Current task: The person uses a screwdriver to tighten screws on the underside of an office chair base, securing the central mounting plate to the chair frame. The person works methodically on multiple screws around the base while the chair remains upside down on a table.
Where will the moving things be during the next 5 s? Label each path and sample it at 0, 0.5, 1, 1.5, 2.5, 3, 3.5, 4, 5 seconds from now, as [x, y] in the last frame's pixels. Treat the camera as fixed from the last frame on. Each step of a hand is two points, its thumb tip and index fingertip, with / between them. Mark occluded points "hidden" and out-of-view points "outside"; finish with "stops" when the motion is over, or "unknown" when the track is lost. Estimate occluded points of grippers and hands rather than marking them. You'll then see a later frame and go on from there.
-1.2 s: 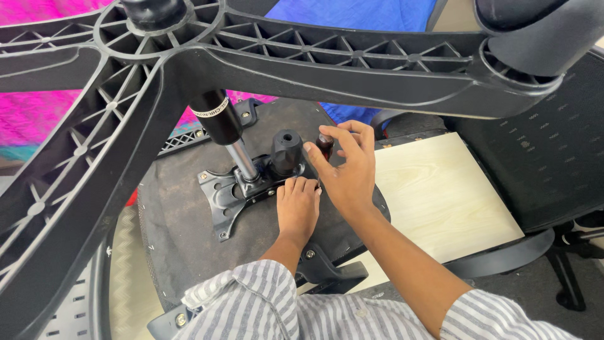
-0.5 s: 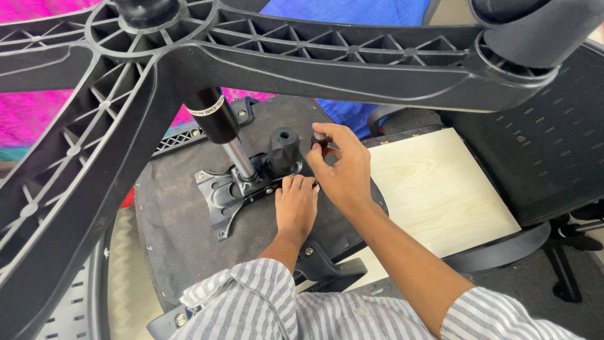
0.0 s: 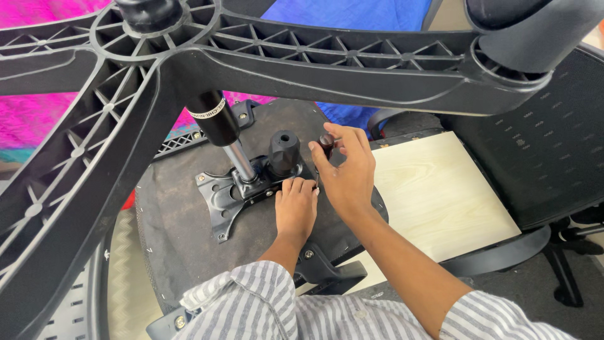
screwdriver with dark red handle: [326, 147] [329, 148] [329, 144] [331, 144] [328, 145] [329, 146] [331, 155] [315, 151] [308, 160]
right hand: [313, 147]/[326, 127] [317, 150]/[325, 131] [324, 146]/[336, 119] [319, 140]/[330, 124] [319, 147]/[341, 120] [322, 151]/[329, 126] [311, 153]/[329, 148] [302, 163]/[318, 151] [304, 175]/[314, 161]

